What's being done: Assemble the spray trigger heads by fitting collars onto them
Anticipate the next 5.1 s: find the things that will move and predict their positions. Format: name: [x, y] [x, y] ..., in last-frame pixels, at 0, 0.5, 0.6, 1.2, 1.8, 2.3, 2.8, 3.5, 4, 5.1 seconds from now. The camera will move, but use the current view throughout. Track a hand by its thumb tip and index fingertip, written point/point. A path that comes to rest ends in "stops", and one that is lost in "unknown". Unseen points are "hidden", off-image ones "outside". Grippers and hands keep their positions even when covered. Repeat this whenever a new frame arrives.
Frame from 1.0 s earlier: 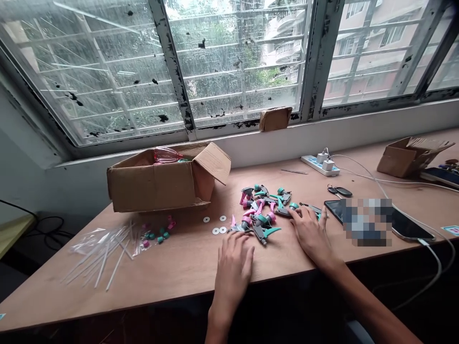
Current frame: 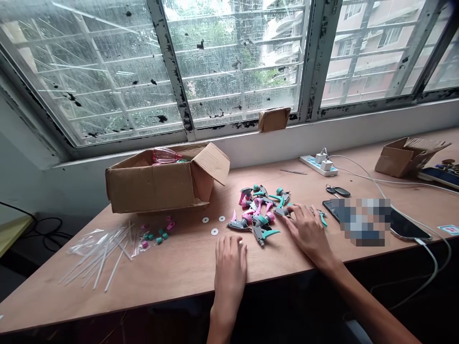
grey and teal spray trigger head: [283, 211] [270, 234] [272, 246] [252, 269] [254, 262] [256, 261] [257, 261] [257, 264] [257, 268] [262, 236]
small white washer: [234, 238] [244, 246] [243, 247] [241, 246] hidden hidden hidden hidden hidden hidden
left hand: [242, 245]/[245, 243] [244, 247]/[246, 244] [245, 247]/[247, 246] [242, 245]/[243, 245] [241, 246]/[245, 246] [244, 249]/[252, 244] [244, 248]/[253, 246] [245, 249]/[251, 260] [251, 256]/[253, 257] [249, 253]/[253, 246]
right hand: [285, 216]/[286, 209] [281, 222]/[270, 228] [281, 231]/[271, 238] [252, 268]/[247, 248] [256, 252]/[249, 244] [256, 251]/[250, 242] [257, 250]/[252, 245] [257, 252]/[251, 247] [258, 253]/[251, 250] [289, 219]/[289, 208]

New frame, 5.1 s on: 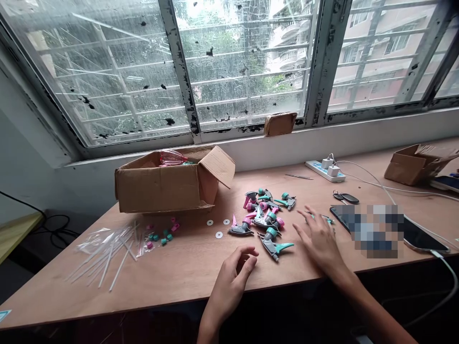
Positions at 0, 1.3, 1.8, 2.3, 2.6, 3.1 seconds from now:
dark grey and teal spray trigger head: [321, 220] [284, 234] [265, 263] [270, 273] [277, 277] [277, 276]
small white washer: [219, 235] [225, 240] [233, 242] [243, 245] [266, 255] hidden
left hand: [255, 258]/[259, 251] [232, 254]/[233, 244] [234, 256]/[230, 240] [244, 248]/[242, 241] [264, 255]/[269, 256] [265, 265]/[270, 263]
right hand: [296, 225]/[295, 213] [296, 246]/[292, 229] [272, 257]/[262, 249] [272, 260]/[263, 250] [271, 262]/[268, 250] [270, 261]/[267, 251]

